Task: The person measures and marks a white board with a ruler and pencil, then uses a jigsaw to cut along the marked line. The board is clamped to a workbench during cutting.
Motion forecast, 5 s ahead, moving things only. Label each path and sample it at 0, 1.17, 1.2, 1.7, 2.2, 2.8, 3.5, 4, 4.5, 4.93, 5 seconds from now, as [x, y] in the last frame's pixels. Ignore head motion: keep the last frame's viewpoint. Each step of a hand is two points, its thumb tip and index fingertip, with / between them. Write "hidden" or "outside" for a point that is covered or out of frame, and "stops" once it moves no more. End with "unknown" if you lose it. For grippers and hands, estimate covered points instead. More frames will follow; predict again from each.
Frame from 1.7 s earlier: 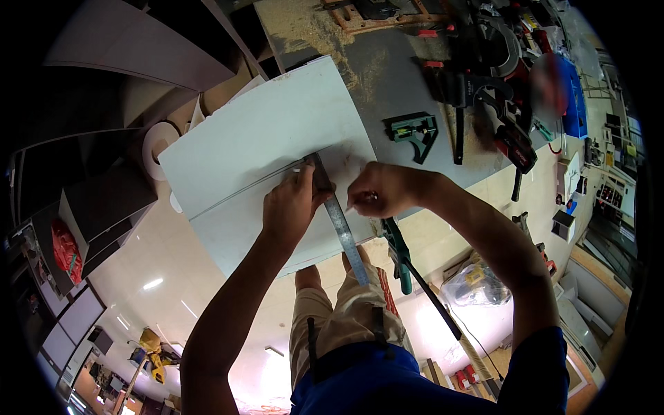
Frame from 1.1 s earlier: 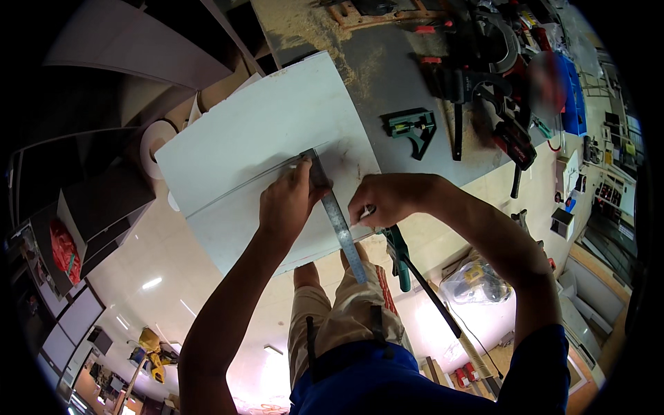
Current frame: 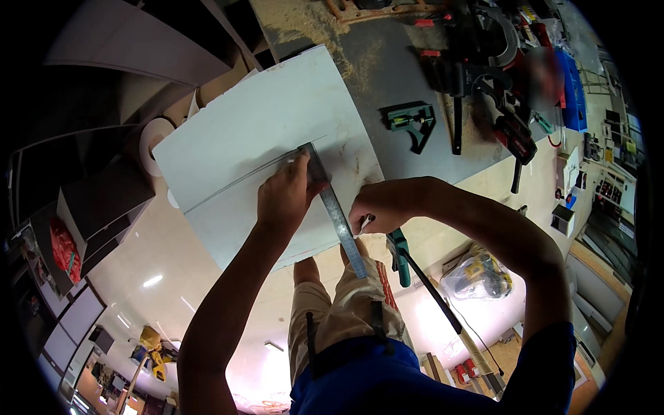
steel ruler: [335, 210] [337, 210] [337, 210] [336, 210] [336, 210] [338, 212] [333, 205] [244, 300] [144, 329] [201, 324] [199, 320]
white pencil: [364, 224] [335, 128] [334, 128] [333, 128] [357, 210] [432, 147] hidden hidden hidden hidden hidden
left hand: [321, 184]/[304, 157] [322, 186]/[305, 159] [321, 186]/[305, 159] [320, 187]/[303, 156] [321, 185]/[304, 157] [323, 186]/[304, 155] [327, 171]/[307, 155] [239, 291]/[247, 280] [147, 300]/[158, 310] [219, 301]/[218, 312] [213, 298]/[214, 309]
right hand: [368, 227]/[359, 230] [337, 138]/[330, 139] [336, 137]/[329, 138] [334, 135]/[327, 135] [360, 215]/[353, 217] [428, 158]/[410, 146] [362, 250]/[354, 252] [314, 306]/[314, 305] [235, 323]/[230, 309] [411, 289]/[407, 288] [417, 296]/[413, 295]

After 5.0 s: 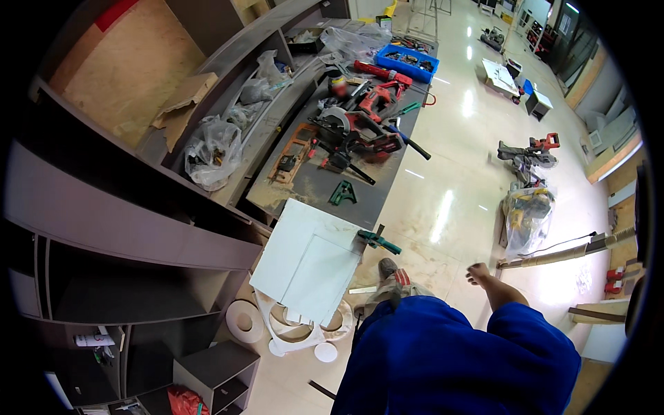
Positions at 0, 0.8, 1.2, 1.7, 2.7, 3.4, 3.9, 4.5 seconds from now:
steel ruler: [326, 392] [333, 223] [331, 212] [328, 204] stops
white pencil: hidden [448, 233] [473, 237] [450, 222] hidden hidden hidden hidden
left hand: [334, 379]/[338, 387] [337, 239]/[335, 244] [337, 220]/[331, 223] [322, 248]/[310, 246] [309, 302]/[310, 306] [306, 310]/[314, 312] [311, 309]/[316, 312] [302, 315]/[311, 318]
right hand: [465, 269]/[463, 272] [443, 237]/[440, 241] [467, 240]/[465, 243] [447, 227]/[444, 230] [390, 247]/[396, 248] [389, 251]/[387, 250] [387, 257]/[386, 254] [391, 258]/[393, 257]

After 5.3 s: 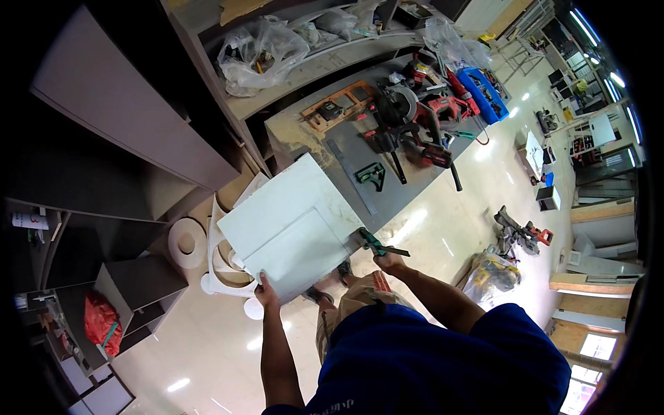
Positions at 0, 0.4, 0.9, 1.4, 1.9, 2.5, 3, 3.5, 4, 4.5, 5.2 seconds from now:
white pencil: hidden hidden hidden hidden hidden hidden hidden hidden hidden [385, 192] [390, 171]
left hand: [261, 272]/[268, 279] [262, 271]/[265, 274] [259, 271]/[268, 284] [258, 271]/[267, 282] [251, 271]/[257, 276] [239, 311]/[244, 313] [246, 327]/[252, 329] [243, 333]/[249, 333] [272, 347]/[274, 348] [293, 334]/[291, 333] [317, 358]/[311, 357]
right hand: [375, 256]/[377, 256] [375, 258]/[375, 257] [372, 257]/[372, 253] [373, 259]/[373, 256] [367, 256]/[368, 254] [361, 253]/[362, 256] [368, 252]/[369, 252] [372, 249]/[375, 247] [420, 294]/[421, 283] [386, 212]/[383, 201] [415, 222]/[411, 218]

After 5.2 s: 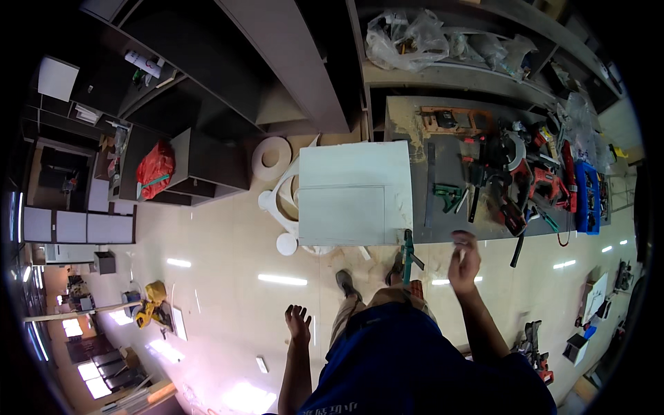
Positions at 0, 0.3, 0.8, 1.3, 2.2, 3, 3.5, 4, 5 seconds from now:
red and black jigsaw: [546, 185] [546, 185] [546, 185] [546, 185] [546, 185] [558, 170] [591, 255] [505, 414] outside
left hand: [296, 306]/[293, 304] [308, 292]/[311, 278] [211, 310]/[209, 292] [398, 293]/[398, 275] [539, 219]/[546, 200] [554, 189]/[549, 173] [590, 269]/[587, 268] outside outside
right hand: [453, 252]/[451, 243] [293, 327]/[279, 312] [341, 288]/[343, 286] [386, 316]/[383, 309] [471, 355]/[469, 353] [527, 321]/[524, 319] [544, 278]/[541, 278] [537, 270]/[535, 271] [467, 319]/[462, 319]

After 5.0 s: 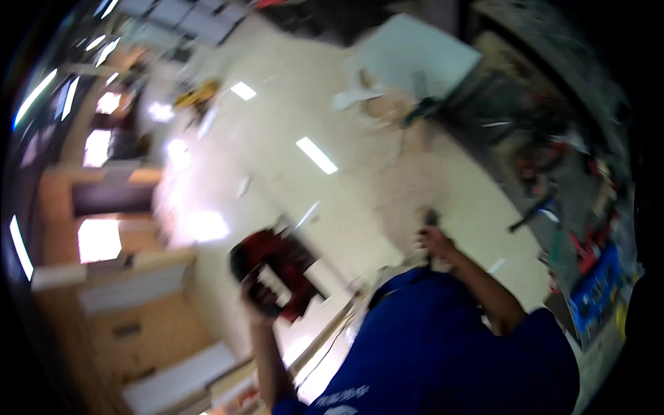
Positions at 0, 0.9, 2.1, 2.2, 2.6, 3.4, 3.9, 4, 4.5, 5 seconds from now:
red and black jigsaw: [276, 273] [287, 251] [282, 215] [281, 207] [283, 177] [306, 189] [308, 203] [310, 205] [366, 180] [488, 117]
left hand: [240, 284]/[250, 281] [299, 242]/[300, 246] [314, 210]/[308, 214] [314, 204]/[308, 208] [306, 184]/[299, 188] [305, 199]/[299, 203] [307, 215]/[300, 218] [307, 216]/[301, 219] [359, 192]/[351, 191] [464, 132]/[464, 126]
right hand: [412, 241]/[408, 239] [448, 291]/[446, 290] [495, 188]/[516, 178] [496, 187]/[516, 178] [500, 191]/[509, 189] [508, 200]/[523, 202] [527, 189]/[510, 191] [525, 191]/[510, 191] [522, 194]/[507, 190] [522, 196]/[514, 191]

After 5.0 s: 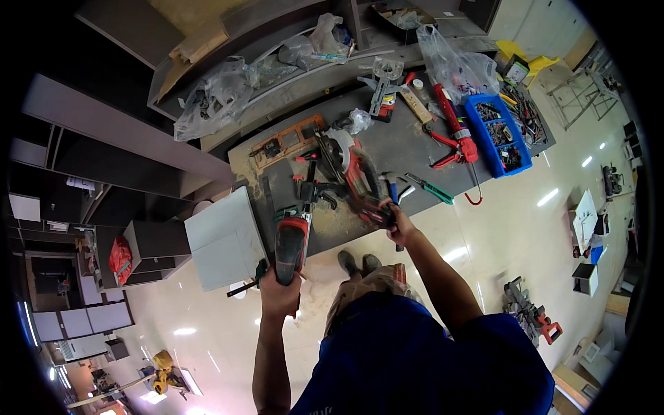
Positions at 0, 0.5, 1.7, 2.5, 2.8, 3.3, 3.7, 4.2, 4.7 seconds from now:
red and black jigsaw: [292, 247] [286, 202] [301, 193] [301, 193] [301, 193] [301, 193] [303, 197] [286, 183] [272, 239]
black and red battery pack: [378, 215] [373, 210] [407, 199] [418, 210] [440, 187] [448, 167] [424, 196] [393, 215] [409, 184]
left hand: [294, 273]/[290, 267] [301, 219]/[287, 206] [372, 208]/[346, 190] [367, 221]/[351, 210] [373, 214]/[352, 202] [322, 222]/[311, 208] [323, 223]/[312, 205] [295, 198]/[278, 184] [284, 268]/[267, 255]
right hand: [391, 203]/[383, 210] [403, 209]/[392, 214] [387, 217]/[383, 229] [414, 237]/[406, 243] [439, 217]/[427, 226] [462, 195]/[447, 200] [460, 210]/[447, 213] [447, 224]/[435, 222] [434, 211]/[425, 209]

